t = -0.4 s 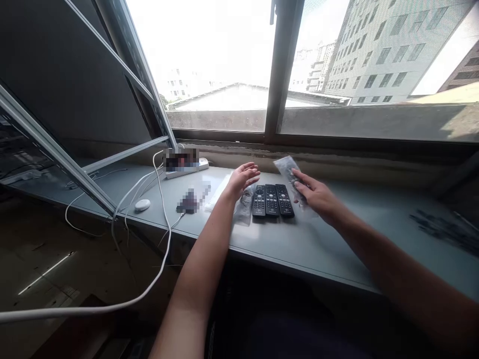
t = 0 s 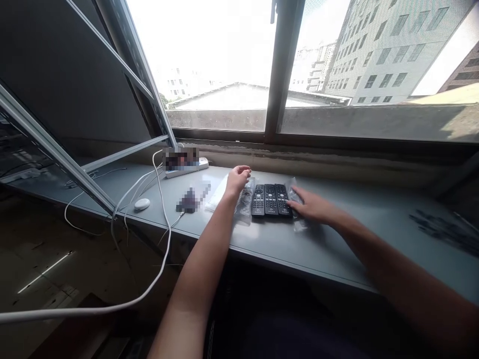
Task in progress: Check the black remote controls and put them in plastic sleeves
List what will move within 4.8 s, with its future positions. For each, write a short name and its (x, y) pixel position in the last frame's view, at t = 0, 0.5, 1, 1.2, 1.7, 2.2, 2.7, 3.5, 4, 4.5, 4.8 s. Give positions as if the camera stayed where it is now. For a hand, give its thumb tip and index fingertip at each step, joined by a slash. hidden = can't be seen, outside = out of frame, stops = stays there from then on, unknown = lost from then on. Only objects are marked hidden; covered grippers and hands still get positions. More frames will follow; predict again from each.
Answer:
empty translucent plastic sleeve: (222, 192) (222, 192) (222, 192) (222, 191) (226, 189) (251, 168) (275, 176) (261, 172) (267, 163) (262, 171) (264, 172)
left hand: (249, 171)/(249, 168) (253, 181)/(251, 178) (249, 176)/(248, 178) (240, 181)/(239, 182) (236, 181)/(237, 181) (254, 166)/(255, 169) (274, 176)/(274, 180) (255, 160)/(254, 162) (251, 158)/(254, 161) (248, 160)/(252, 160) (244, 162)/(245, 163)
right hand: (289, 199)/(291, 187) (288, 197)/(290, 188) (284, 197)/(284, 188) (284, 196)/(283, 189) (283, 196)/(282, 190) (283, 195)/(279, 188) (284, 190)/(278, 187) (271, 199)/(263, 196) (280, 189)/(281, 185) (283, 184)/(286, 175) (287, 179)/(289, 176)

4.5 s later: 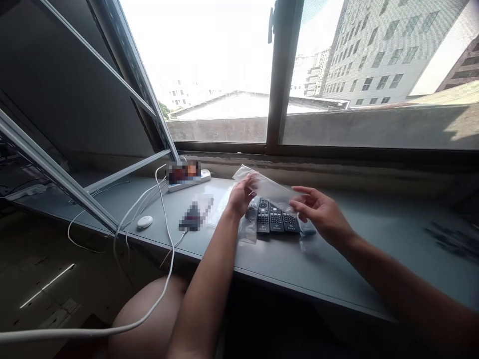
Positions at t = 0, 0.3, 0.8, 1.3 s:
left hand: (252, 175)/(255, 174) (247, 176)/(249, 176) (261, 180)/(264, 181) (264, 183)/(264, 185)

